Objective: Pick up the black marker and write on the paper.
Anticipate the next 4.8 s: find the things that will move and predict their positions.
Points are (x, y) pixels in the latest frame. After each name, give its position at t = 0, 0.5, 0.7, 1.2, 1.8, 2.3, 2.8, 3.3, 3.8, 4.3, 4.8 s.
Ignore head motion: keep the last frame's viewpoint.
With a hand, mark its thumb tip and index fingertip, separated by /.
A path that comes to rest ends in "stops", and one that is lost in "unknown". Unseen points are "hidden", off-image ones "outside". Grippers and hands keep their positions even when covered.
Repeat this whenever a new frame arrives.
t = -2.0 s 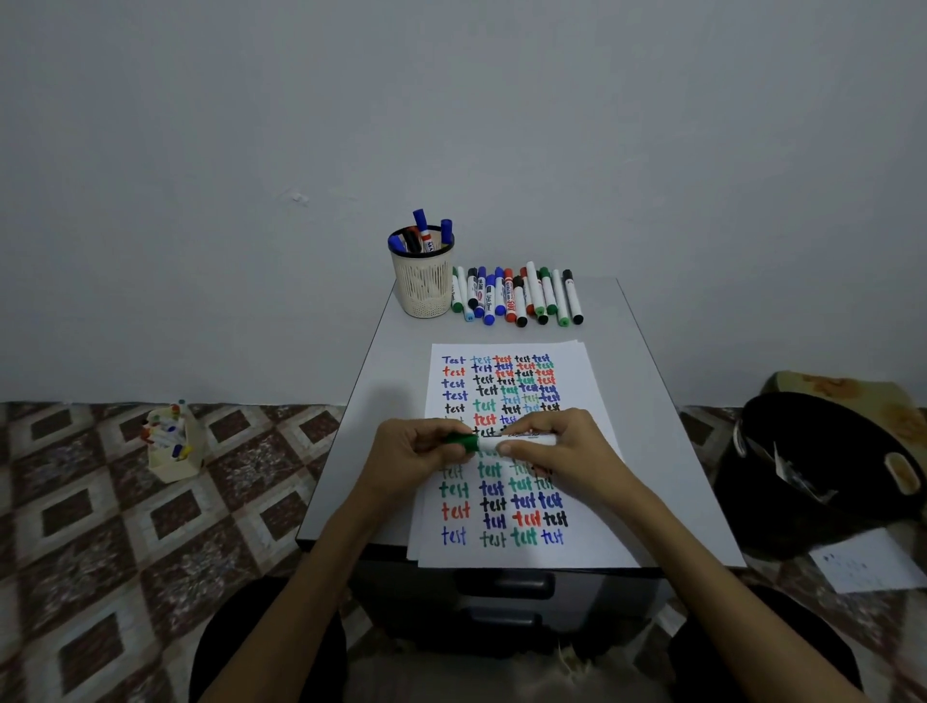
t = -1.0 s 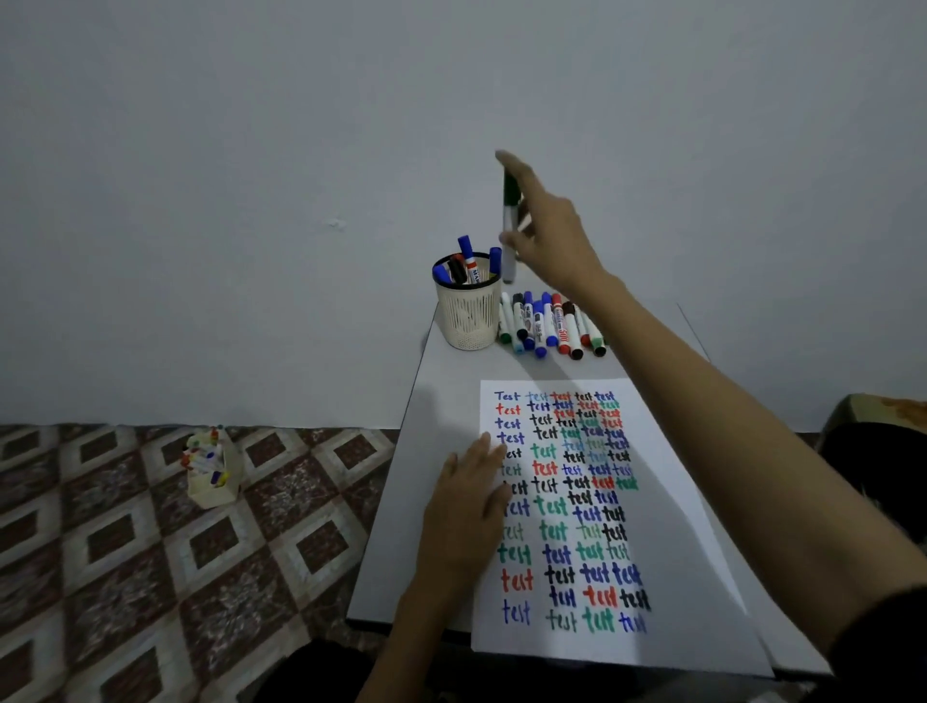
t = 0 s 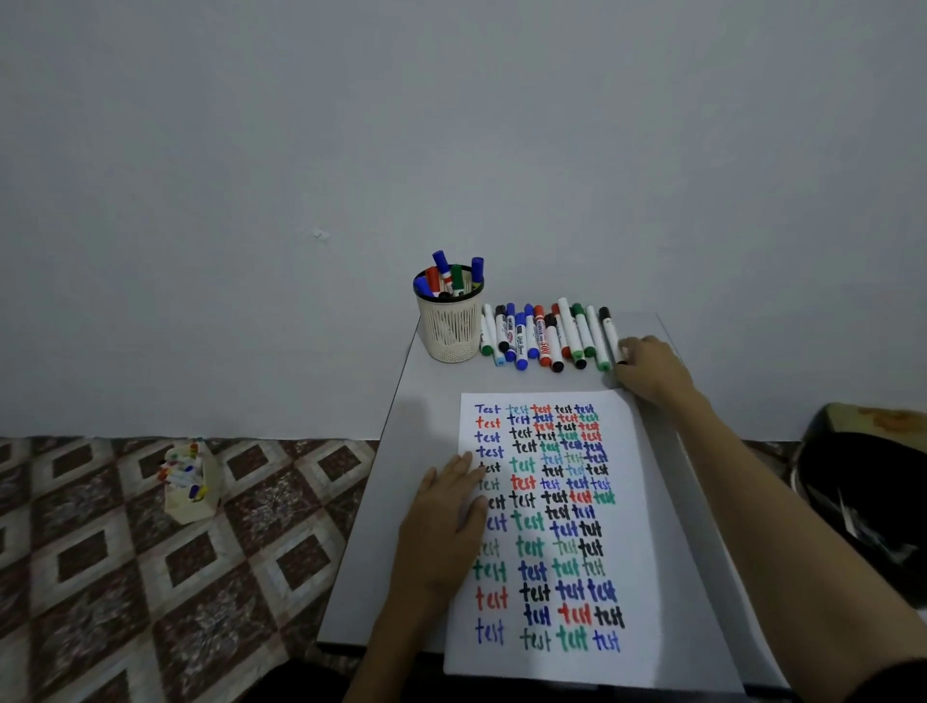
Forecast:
black marker: (611, 336) (622, 349) (646, 355) (556, 503) (589, 505) (621, 517) (690, 484) (675, 466) (658, 466) stops
left hand: (485, 488)/(480, 454) (482, 493)/(478, 459) (484, 494)/(482, 461) (534, 524)/(519, 462) (542, 525)/(559, 532) (578, 543)/(588, 528) (494, 533)/(505, 488) (494, 536)/(506, 512) stops
right hand: (616, 371)/(625, 353) (631, 377)/(645, 380) (661, 363)/(672, 364) (613, 443)/(613, 445) (556, 498)/(566, 490) (591, 508)/(601, 501) (608, 478)/(627, 469) (603, 475)/(633, 479) (594, 485)/(622, 487) (599, 486)/(626, 488) (604, 483)/(632, 487)

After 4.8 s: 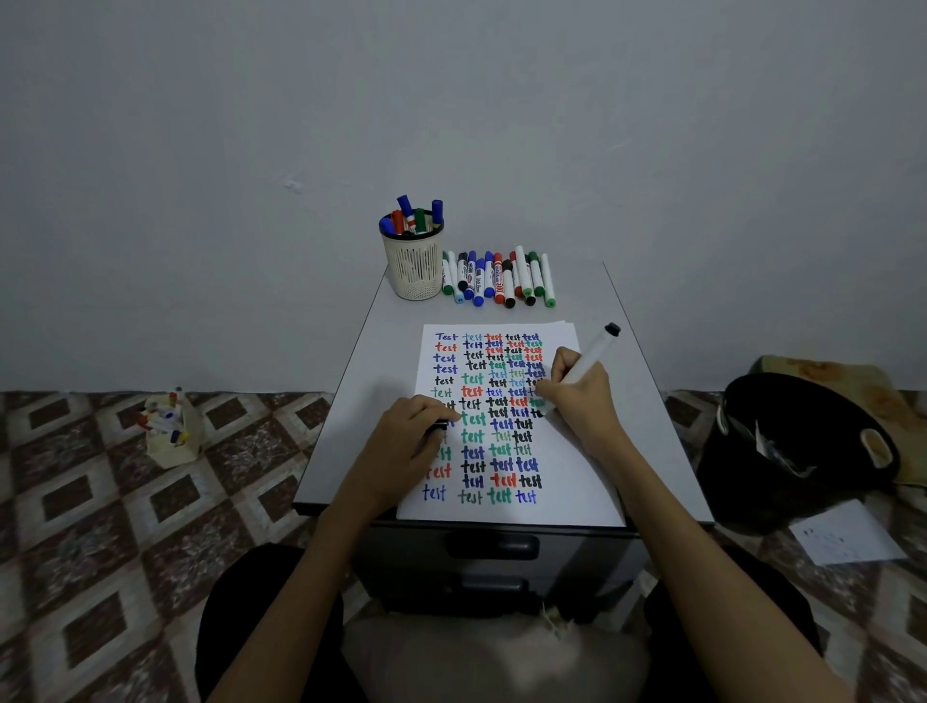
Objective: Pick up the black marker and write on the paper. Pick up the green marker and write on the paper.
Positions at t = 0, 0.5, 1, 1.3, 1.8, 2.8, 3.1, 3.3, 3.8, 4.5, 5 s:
black marker: (582, 364) (593, 364) (587, 362) (615, 366) (539, 393) (490, 412) (461, 412) (458, 407) (438, 290) (417, 196) (426, 217)
left hand: (440, 426)/(455, 416) (441, 425)/(455, 416) (443, 426)/(454, 413) (439, 429)/(434, 408) (437, 417)/(441, 407) (432, 419)/(438, 416) (416, 416)/(427, 408) (418, 410)/(424, 401) (418, 407)/(402, 362) (428, 407)/(428, 375) (431, 410)/(428, 380)
right hand: (540, 388)/(559, 386) (547, 384)/(567, 384) (545, 385)/(565, 383) (555, 354)/(580, 367) (526, 395)/(533, 391) (494, 419)/(499, 402) (466, 416)/(466, 399) (465, 409)/(462, 398) (458, 286)/(447, 282) (423, 207)/(415, 164) (524, 267)/(532, 241)

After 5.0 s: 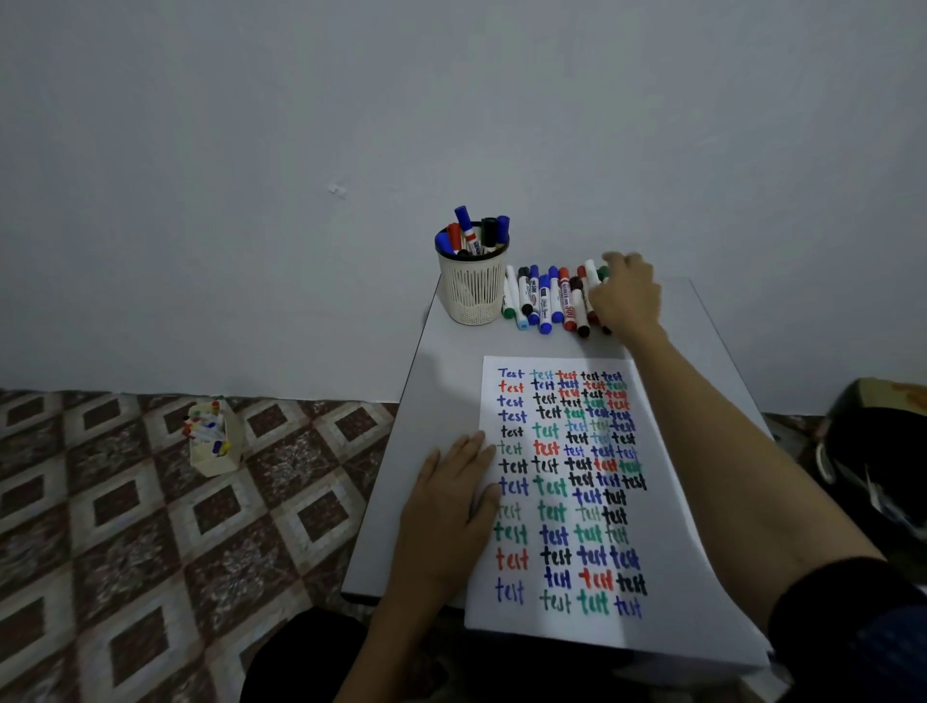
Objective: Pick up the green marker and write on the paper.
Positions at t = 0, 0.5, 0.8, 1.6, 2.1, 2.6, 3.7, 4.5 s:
long white marker with green end: (633, 309) (640, 316) (700, 318) (662, 461) (698, 494) (779, 440) (708, 442) (719, 443)
left hand: (502, 483)/(494, 434) (498, 476)/(493, 432) (496, 475)/(490, 431) (547, 475)/(530, 413) (645, 511)/(663, 532) (598, 496)/(606, 468) (507, 498)/(525, 471) (508, 497)/(526, 476)
right hand: (601, 289)/(610, 258) (640, 336)/(644, 323) (713, 307)/(719, 305) (620, 441)/(639, 445) (628, 471)/(680, 486) (702, 408)/(705, 417) (636, 455)/(665, 460) (644, 455)/(671, 460)

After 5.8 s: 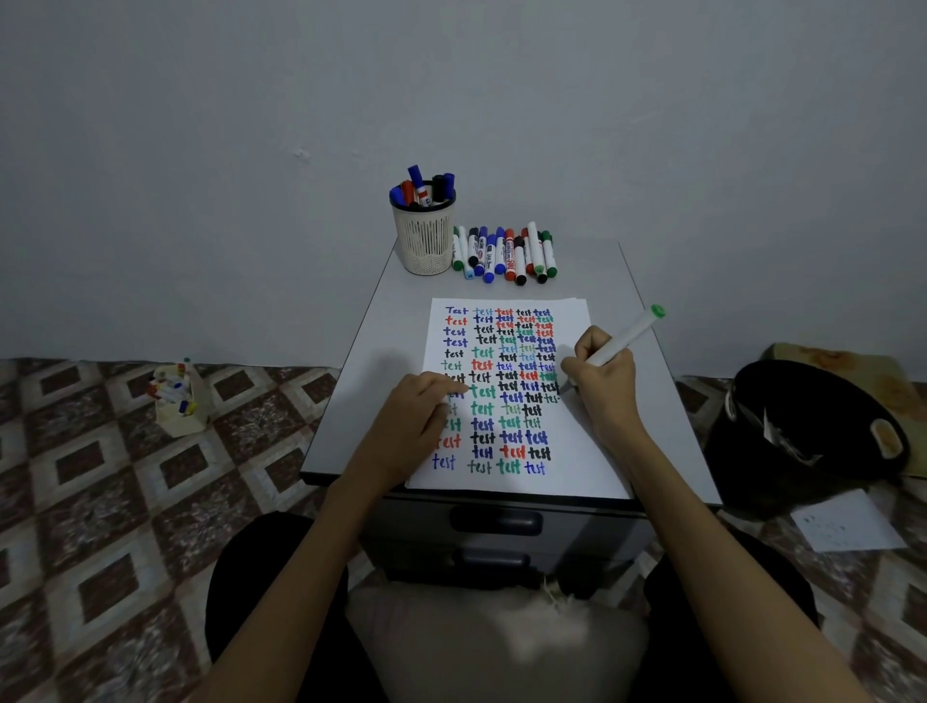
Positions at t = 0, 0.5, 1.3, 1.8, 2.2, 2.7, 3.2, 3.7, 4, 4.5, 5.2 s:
long white marker with green end: (613, 346) (640, 352) (537, 380) (502, 382) (494, 384) (469, 394) (461, 172) (428, 181) (449, 171) stops
green-capped marker: (549, 254) (549, 254) (549, 254) (549, 254) (549, 254) (549, 254) (549, 254) (549, 254) (556, 258) (567, 265) (526, 369)
left hand: (444, 400)/(461, 386) (444, 401)/(447, 376) (444, 402)/(447, 385) (444, 402)/(449, 377) (440, 394)/(438, 378) (433, 388)/(431, 361) (436, 385)/(428, 349) (439, 383)/(430, 348) (440, 383)/(431, 348) (443, 383)/(430, 348) (465, 393)/(462, 361)
right hand: (568, 364)/(584, 364) (575, 335)/(602, 349) (521, 384)/(526, 377) (510, 379)/(509, 371) (498, 380)/(506, 374) (479, 413)/(480, 385) (460, 190)/(455, 90) (428, 182)/(428, 152) (501, 175)/(498, 145) (577, 283)/(571, 282) (542, 346)/(533, 352)

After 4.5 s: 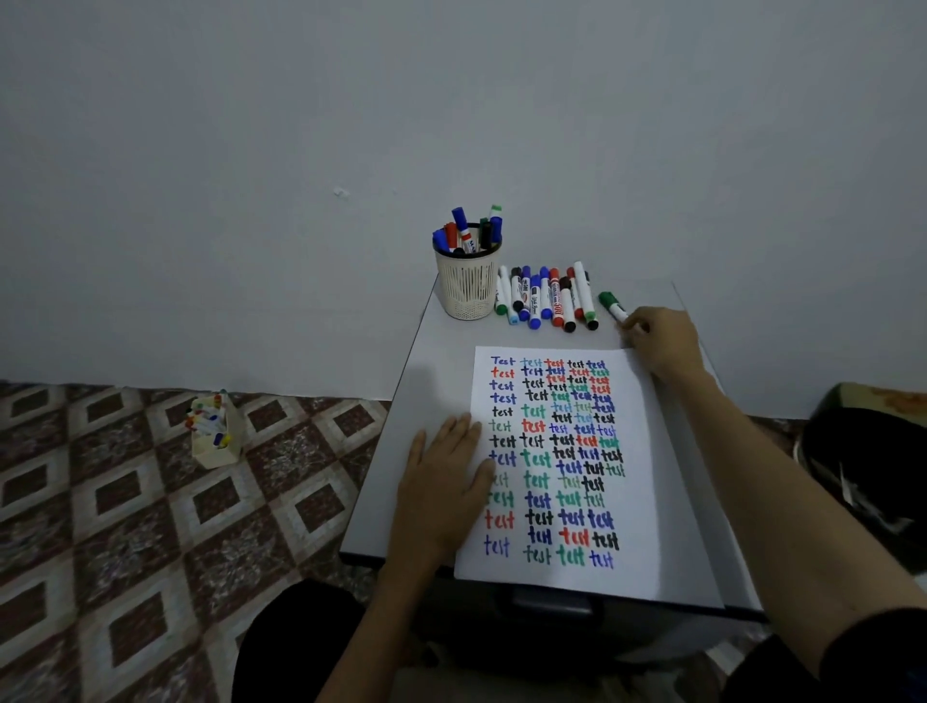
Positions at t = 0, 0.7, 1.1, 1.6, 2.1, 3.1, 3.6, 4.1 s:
green-capped marker: (621, 313) (595, 453) (606, 477) (629, 473) (705, 436) (675, 453) stops
left hand: (492, 451)/(476, 408) (521, 473)/(514, 429) (562, 489)/(568, 489) (591, 486)/(592, 491) (541, 469)/(553, 466) (508, 484)/(509, 459) stops
right hand: (631, 332)/(624, 330) (609, 421)/(596, 425) (576, 469)/(591, 459) (591, 458)/(612, 450) (662, 409)/(673, 420) (610, 456)/(635, 462) stops

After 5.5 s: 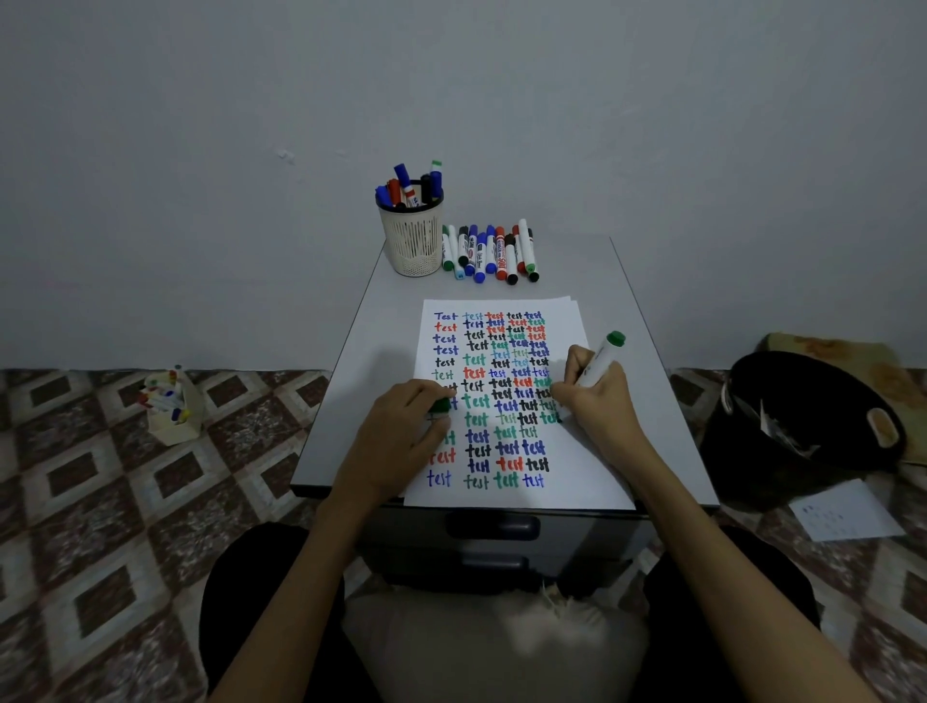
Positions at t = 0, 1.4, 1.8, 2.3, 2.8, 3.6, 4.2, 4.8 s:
green-capped marker: (592, 371) (499, 392) (461, 413) (454, 404) (445, 207) (404, 194) stops
long white marker with green end: (527, 246) (527, 246) (527, 246) (527, 246) (527, 246) (527, 246) (530, 251) (498, 357)
left hand: (447, 414)/(449, 393) (429, 402)/(437, 390) (434, 420)/(436, 397) (435, 411)/(434, 390) (428, 392)/(417, 359) (422, 389)/(418, 358) (422, 390)/(418, 357) (439, 386)/(410, 347)
right hand: (550, 391)/(568, 392) (507, 399)/(505, 385) (466, 420)/(458, 411) (455, 406)/(455, 404) (446, 210)/(425, 153) (428, 170)/(427, 153) (533, 264)/(532, 256) (517, 355)/(513, 333)

